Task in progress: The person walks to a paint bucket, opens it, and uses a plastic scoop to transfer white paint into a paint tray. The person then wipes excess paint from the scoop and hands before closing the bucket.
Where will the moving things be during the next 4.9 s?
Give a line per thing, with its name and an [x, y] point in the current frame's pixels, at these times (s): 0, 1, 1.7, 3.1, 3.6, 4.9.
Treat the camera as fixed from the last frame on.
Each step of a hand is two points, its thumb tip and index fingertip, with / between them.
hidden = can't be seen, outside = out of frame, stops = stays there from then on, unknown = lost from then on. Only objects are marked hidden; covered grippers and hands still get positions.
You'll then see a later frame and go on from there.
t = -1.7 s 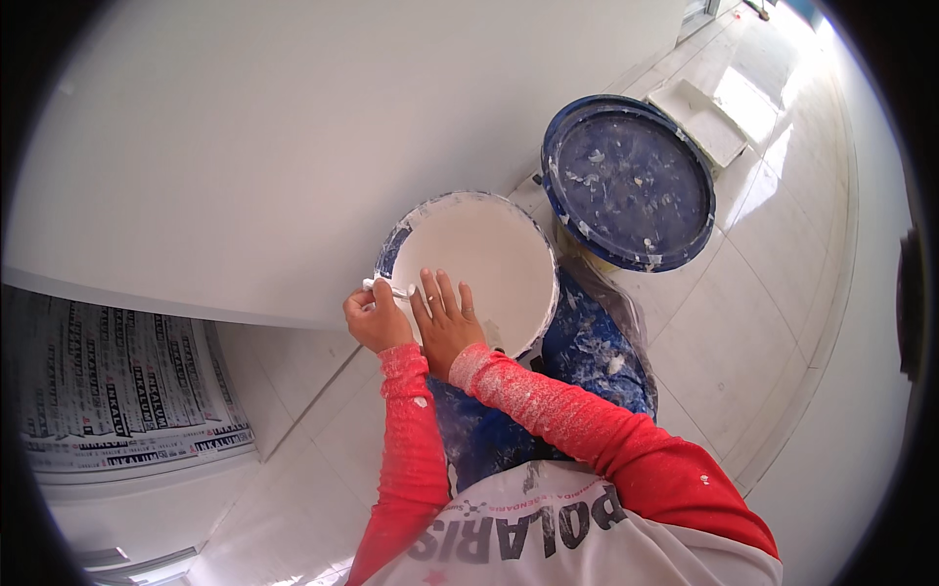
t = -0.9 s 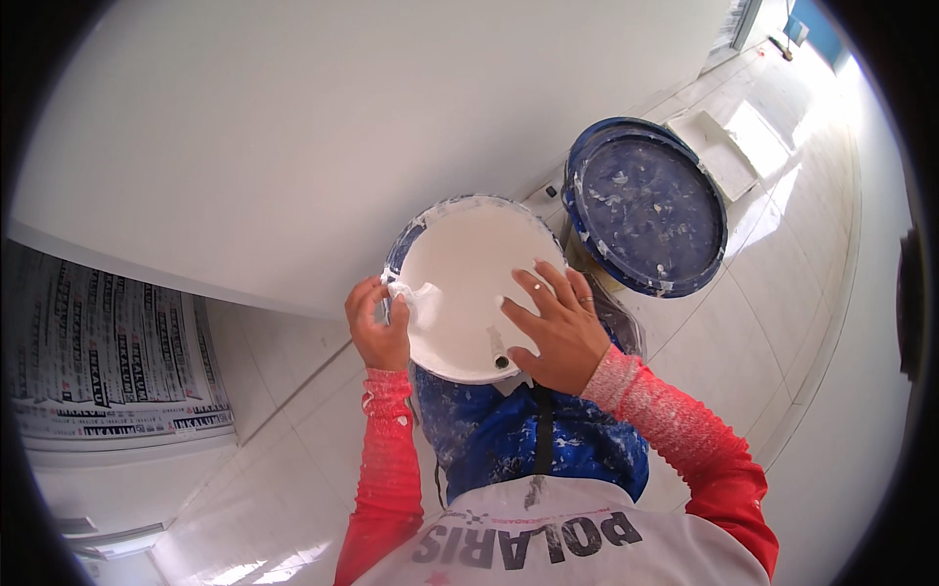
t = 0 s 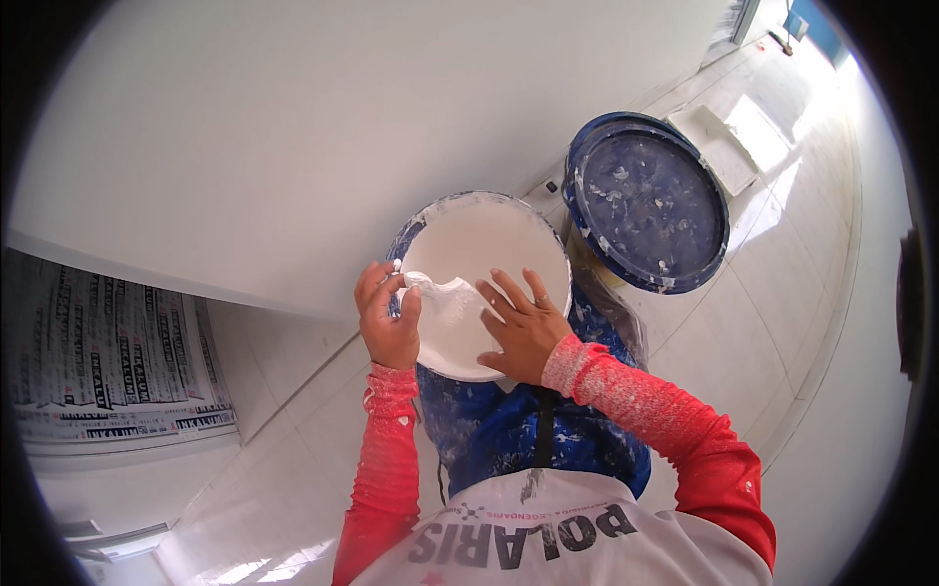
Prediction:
white paint-covered brush: [436, 293] [478, 268] [497, 238] [494, 273] [477, 277] [483, 208]
left hand: [415, 290]/[408, 283] [431, 286]/[414, 260] [430, 382]/[407, 337] [421, 445]/[414, 456] [386, 390]/[369, 378] [440, 243]/[448, 277]
right hand: [484, 354]/[489, 316] [478, 284]/[479, 273] [496, 249]/[505, 237] [502, 283]/[504, 273] [484, 280]/[481, 273] [491, 211]/[495, 196]

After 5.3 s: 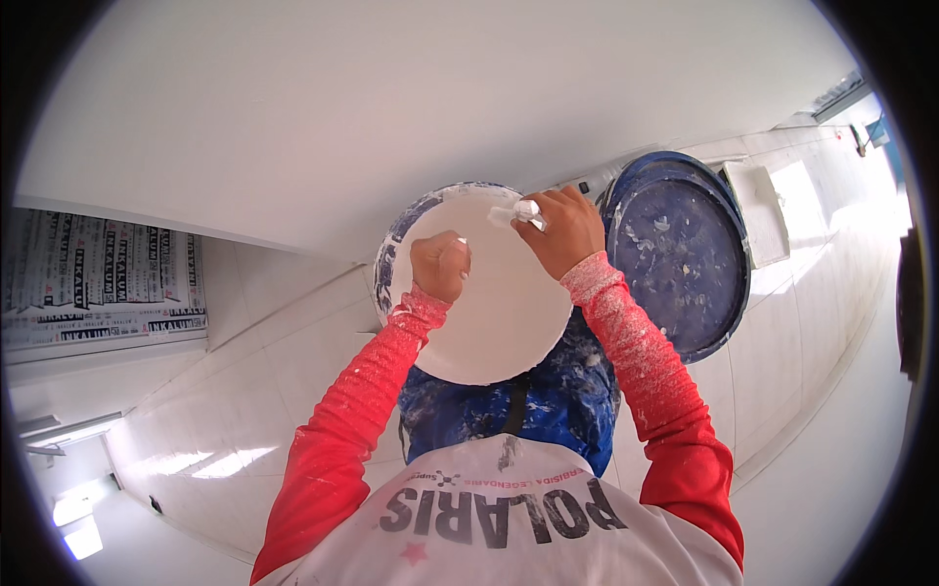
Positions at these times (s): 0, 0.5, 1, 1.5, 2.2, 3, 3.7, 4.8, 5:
white paint-covered brush: [514, 214] [508, 220] [528, 223] [541, 255] [544, 261] [555, 272] [554, 278] [501, 245] [488, 237]
left hand: [459, 238]/[459, 269] [454, 234]/[459, 267] [425, 188]/[438, 228] [458, 211]/[461, 244] [451, 186]/[453, 217] [445, 181]/[452, 234] [441, 201]/[453, 243] [309, 301]/[382, 256] [308, 338]/[341, 302]
right hand: [520, 220]/[527, 206] [516, 229]/[521, 214] [535, 231]/[543, 217] [547, 266]/[554, 252] [553, 271]/[561, 259] [563, 285]/[571, 273] [562, 291]/[570, 279] [508, 253]/[517, 238] [489, 248]/[500, 234]

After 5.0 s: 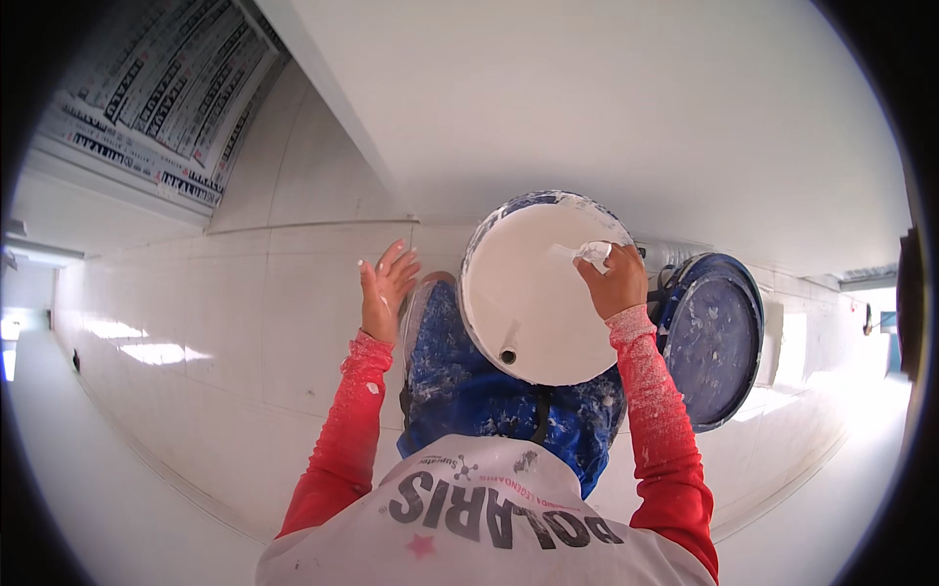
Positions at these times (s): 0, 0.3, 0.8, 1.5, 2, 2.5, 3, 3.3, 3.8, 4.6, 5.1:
white paint-covered brush: [581, 255] [570, 247] [559, 243] [586, 243] [648, 259] [549, 246] [541, 258] [552, 261] [617, 260] [525, 281] [588, 273]
small rectangular plastic container: hidden [380, 314] [380, 314] [368, 294] [445, 241] [474, 243] stops
left hand: [361, 263]/[402, 245] [426, 358]/[403, 348] [393, 343]/[374, 345] [383, 318]/[350, 312] [464, 294]/[398, 244] [491, 296]/[436, 251] [485, 300]/[435, 245] stops
right hand: [579, 264]/[591, 258] [560, 255]/[576, 251] [547, 249]/[563, 237] [576, 247]/[584, 247] [687, 257]/[687, 264] [588, 241]/[587, 243] [579, 256]/[578, 258] [588, 264]/[590, 264] [651, 273]/[657, 262] [575, 321]/[553, 301] [591, 286]/[596, 270]

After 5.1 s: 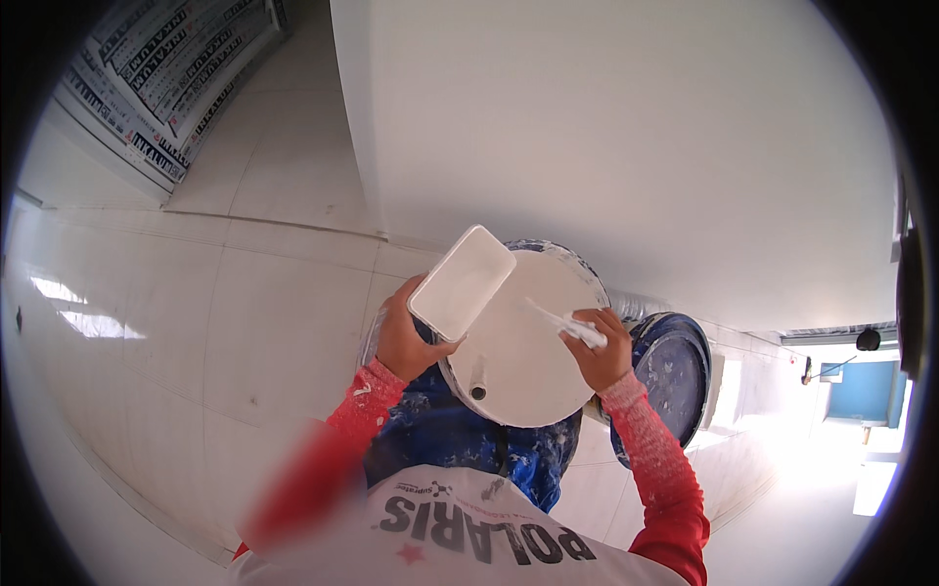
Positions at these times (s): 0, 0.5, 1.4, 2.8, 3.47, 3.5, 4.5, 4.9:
white paint-covered brush: [565, 324] [536, 298] [532, 299] [503, 328] [561, 358] [559, 347] [615, 333] [543, 305]
small rectangular plastic container: [462, 284] [465, 287] [473, 286] [475, 287] [473, 292] [474, 293] [480, 290] [482, 290]
right hand: [566, 336]/[573, 322] [522, 301]/[532, 299] [562, 302]/[569, 300] [538, 358]/[518, 353] [570, 381]/[577, 365] [568, 370]/[580, 352] [651, 339]/[651, 332] [573, 309]/[577, 307]

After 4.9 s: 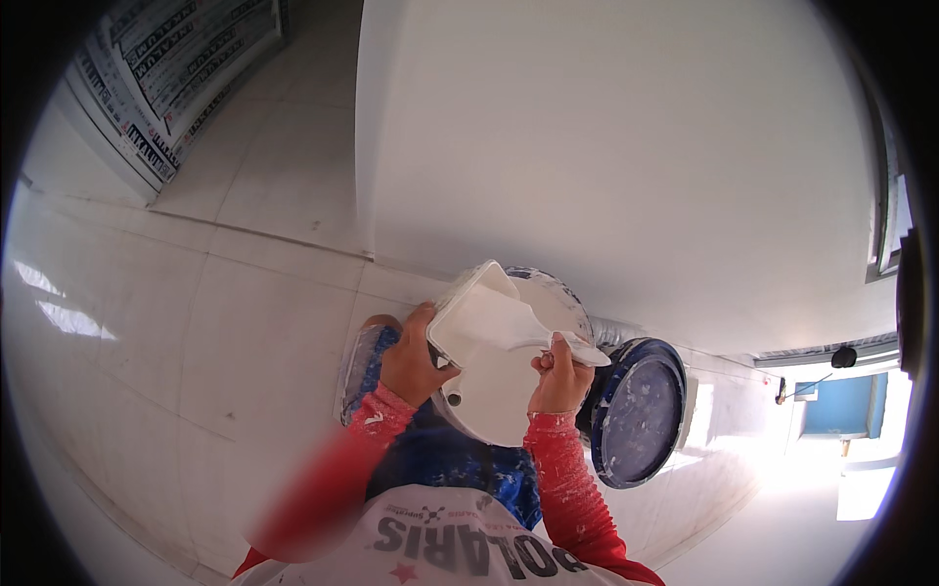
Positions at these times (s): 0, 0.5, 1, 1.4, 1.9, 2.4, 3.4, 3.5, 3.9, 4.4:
white paint-covered brush: [530, 330] [560, 352] [583, 348] [530, 346] [556, 371] [518, 339] [536, 345] [538, 353] [591, 356] [552, 342]
small rectangular plastic container: [471, 314] [474, 317] [513, 300] stops
left hand: [454, 370]/[429, 307] [454, 366]/[434, 309] [469, 332]/[492, 270] [466, 326]/[483, 268] [469, 328]/[482, 270] stops
right hand: [559, 334]/[563, 332] [594, 362]/[596, 358] [581, 375]/[590, 362] [530, 392]/[533, 375] [557, 390]/[565, 374] [507, 348]/[511, 337] [541, 398]/[545, 379] [546, 406]/[550, 388] [611, 377]/[621, 366] [575, 361]/[573, 357]

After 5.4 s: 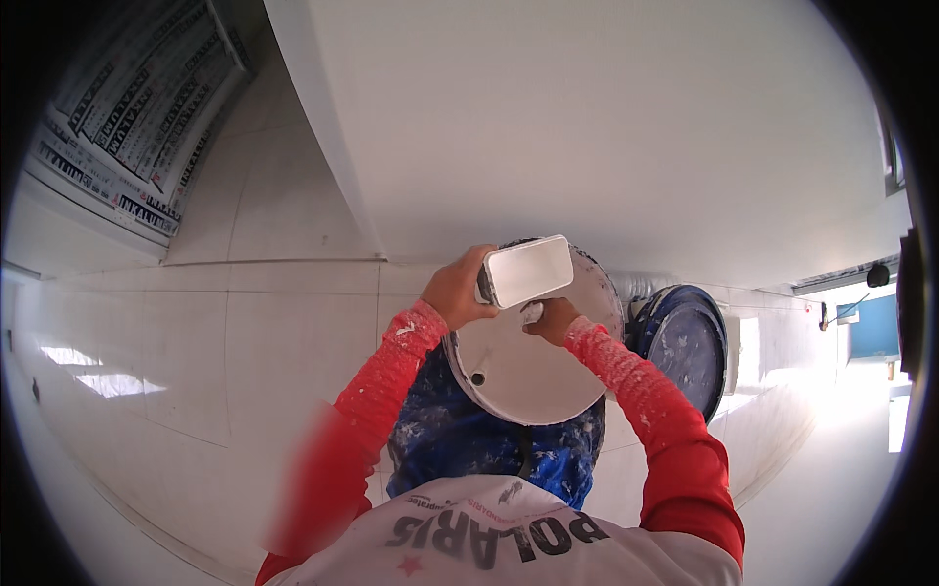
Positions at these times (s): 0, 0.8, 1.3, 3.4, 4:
white paint-covered brush: [531, 312] [560, 311] [569, 332] [622, 344] [557, 312]
right hand: [528, 329]/[528, 312] [570, 334]/[570, 317] [596, 377]/[592, 363] [644, 354]/[645, 333] [578, 361]/[573, 341]

